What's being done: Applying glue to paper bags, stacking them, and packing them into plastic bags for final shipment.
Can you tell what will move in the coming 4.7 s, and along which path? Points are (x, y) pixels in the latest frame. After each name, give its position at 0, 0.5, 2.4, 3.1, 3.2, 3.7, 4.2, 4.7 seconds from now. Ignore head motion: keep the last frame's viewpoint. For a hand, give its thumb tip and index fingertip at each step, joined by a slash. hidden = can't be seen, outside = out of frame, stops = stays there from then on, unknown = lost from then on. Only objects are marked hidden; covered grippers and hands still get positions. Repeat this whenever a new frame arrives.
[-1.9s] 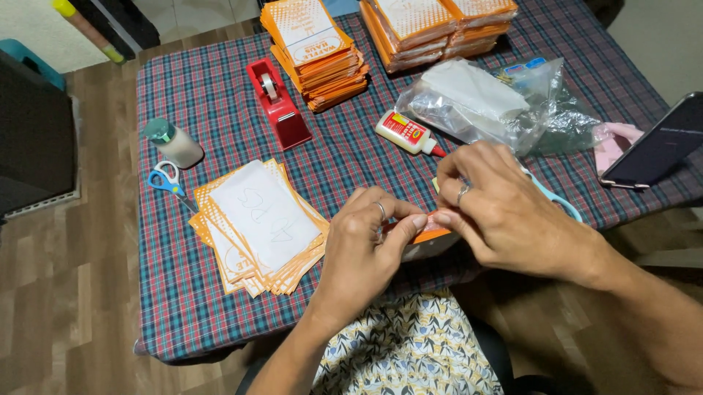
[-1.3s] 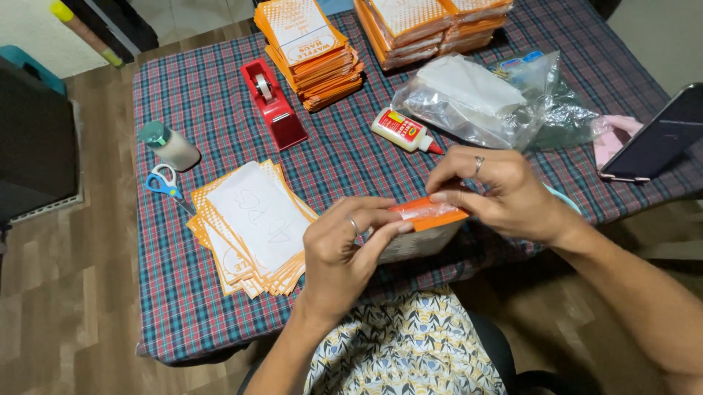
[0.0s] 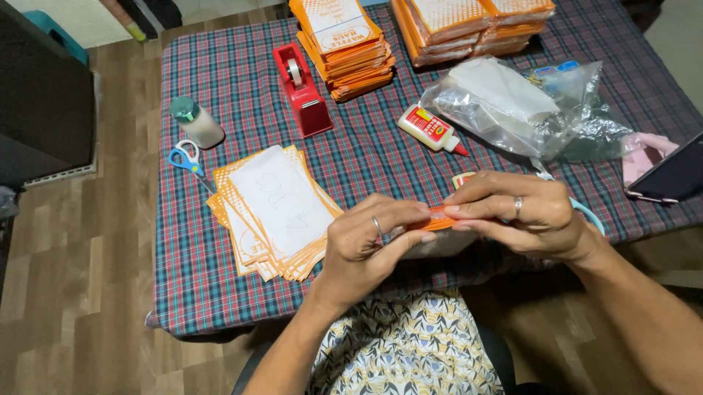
plastic-wrapped pack of orange paper bags: (437, 230) (436, 229) hidden (426, 186) (424, 189) (400, 228) (397, 232) (403, 236)
right hand: (462, 228)/(450, 213) (465, 234)/(448, 216) (314, 124)/(316, 122) (382, 91)/(387, 91) (422, 120)/(426, 119) (421, 221)/(415, 218) (421, 216)/(408, 208) (424, 236)/(430, 228)

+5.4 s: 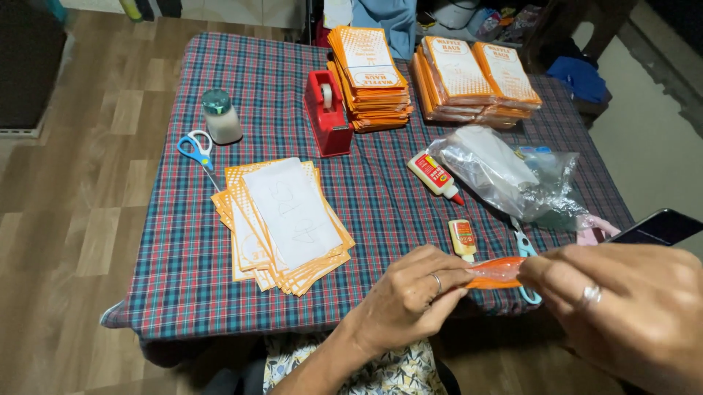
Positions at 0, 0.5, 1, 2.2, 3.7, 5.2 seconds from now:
plastic-wrapped pack of orange paper bags: (491, 274) (479, 282) (482, 299) (494, 289) (535, 262) (498, 253)
left hand: (471, 287)/(473, 274) (471, 290)/(476, 279) (470, 305)/(475, 293) (465, 278)/(490, 258) (538, 260)/(529, 257) (499, 263)/(496, 257)
right hand: (535, 286)/(519, 270) (493, 293)/(490, 282) (485, 292)/(488, 289) (476, 260)/(462, 260) (542, 269)/(547, 269) (413, 142)/(406, 144)

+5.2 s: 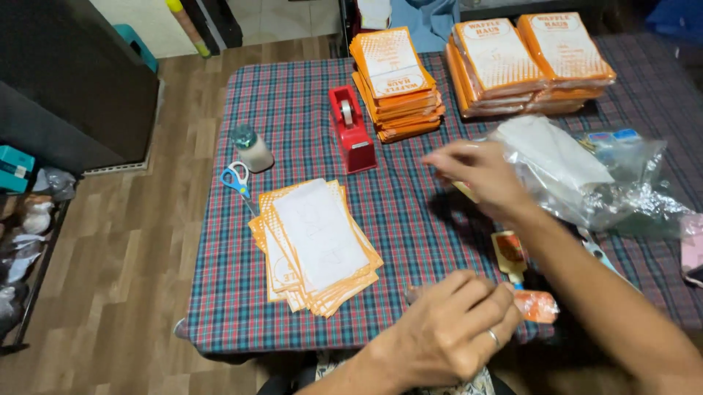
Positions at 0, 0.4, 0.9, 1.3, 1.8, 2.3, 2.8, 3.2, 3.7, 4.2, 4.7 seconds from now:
plastic-wrapped pack of orange paper bags: (516, 305) (490, 304) (483, 304) (478, 305) (486, 305) (507, 278) (511, 287) (506, 298) stops
left hand: (514, 320)/(518, 307) (492, 308)/(496, 311) (492, 310)/(503, 310) (494, 303)/(500, 306) (498, 304)/(505, 311) (497, 287)/(501, 284) (523, 302)/(511, 285) (511, 298)/(499, 293) (520, 296)/(499, 286) (515, 290)/(506, 280) (517, 290)/(496, 283)
right hand: (433, 160)/(427, 162) (355, 138)/(360, 146) (361, 151)/(364, 153) (361, 164)/(361, 169) (365, 164)/(369, 171) (513, 192)/(510, 187) (553, 315)/(541, 303) (532, 298)/(535, 295) (553, 311)/(528, 285) (557, 316)/(544, 307) (538, 295)/(540, 290)

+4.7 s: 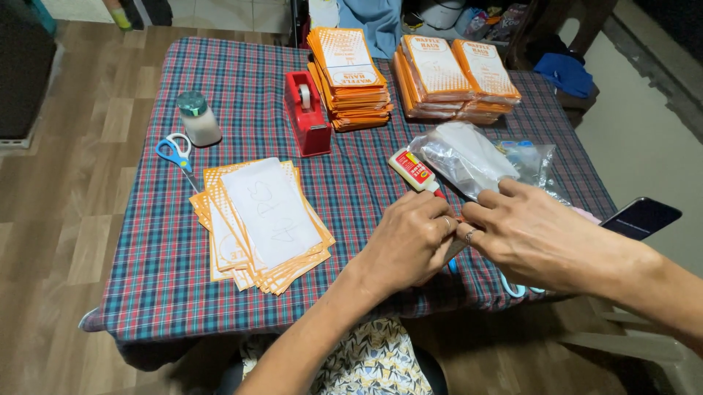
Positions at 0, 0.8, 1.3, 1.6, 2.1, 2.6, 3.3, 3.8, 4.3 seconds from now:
plastic-wrapped pack of orange paper bags: (454, 244) (462, 249) (471, 282) (469, 288) (472, 266) (456, 231) (447, 225) (416, 239) (406, 222)
left hand: (462, 235)/(445, 231) (465, 261)/(444, 262) (471, 294)/(465, 289) (461, 298)/(459, 290) (476, 267)/(480, 250) (441, 221)/(446, 206) (425, 230)/(431, 227) (390, 246)/(407, 252) (396, 229)/(411, 236)
right hand: (477, 240)/(478, 237) (505, 260)/(482, 265) (506, 273)/(485, 277) (477, 276)/(473, 272) (464, 250)/(462, 249) (469, 257)/(482, 225) (454, 164)/(447, 157) (315, 107)/(324, 117) (316, 110)/(319, 112)

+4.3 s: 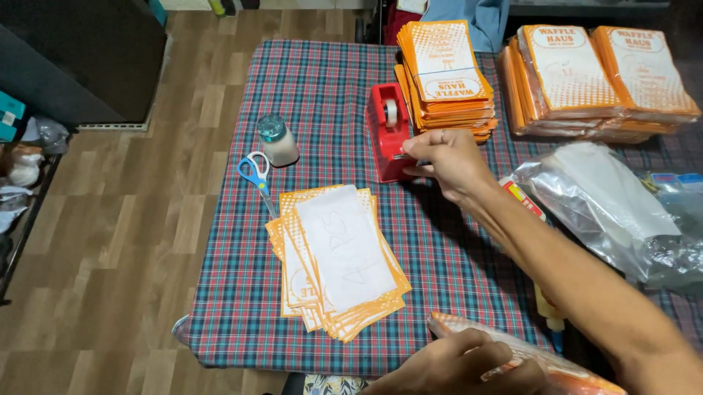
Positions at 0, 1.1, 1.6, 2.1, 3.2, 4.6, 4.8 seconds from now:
plastic-wrapped pack of orange paper bags: (525, 358) (515, 348) (517, 345) (537, 356) (509, 355) (544, 388) (541, 386)
left hand: (510, 369)/(530, 378) (535, 370)/(532, 366) (537, 366)/(529, 361) (515, 369)/(525, 375) (518, 352)/(528, 301) (541, 384)/(540, 330) (547, 388)/(548, 348)
right hand: (405, 146)/(409, 151) (402, 173)/(403, 175) (403, 170)/(404, 172) (408, 166)/(411, 174) (577, 368)/(545, 356) outside/(584, 381) outside

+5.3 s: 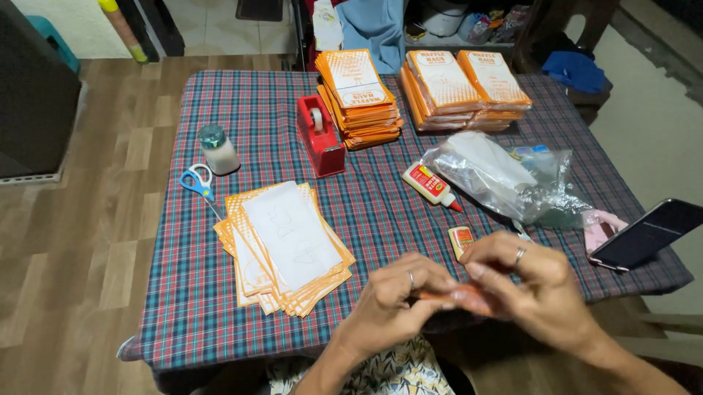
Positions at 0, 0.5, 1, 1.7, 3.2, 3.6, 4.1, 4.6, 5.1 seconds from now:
plastic-wrapped pack of orange paper bags: (461, 298) (472, 302) (462, 308) (459, 322) (416, 270) (414, 235) (419, 234) (420, 227) (420, 227)
left hand: (454, 297)/(450, 289) (456, 300)/(456, 291) (463, 312)/(457, 307) (459, 330)/(464, 294) (425, 253)/(393, 220) (416, 232)/(385, 199) (435, 210)/(423, 188) (504, 202)/(511, 177) (498, 197)/(517, 184)
right hand: (469, 271)/(471, 276) (473, 323)/(478, 292) (480, 299)/(479, 302) (466, 316)/(458, 289) (434, 288)/(461, 248) (431, 265)/(457, 223) (559, 204)/(569, 192) (524, 220)/(508, 218) (526, 201)/(523, 194)

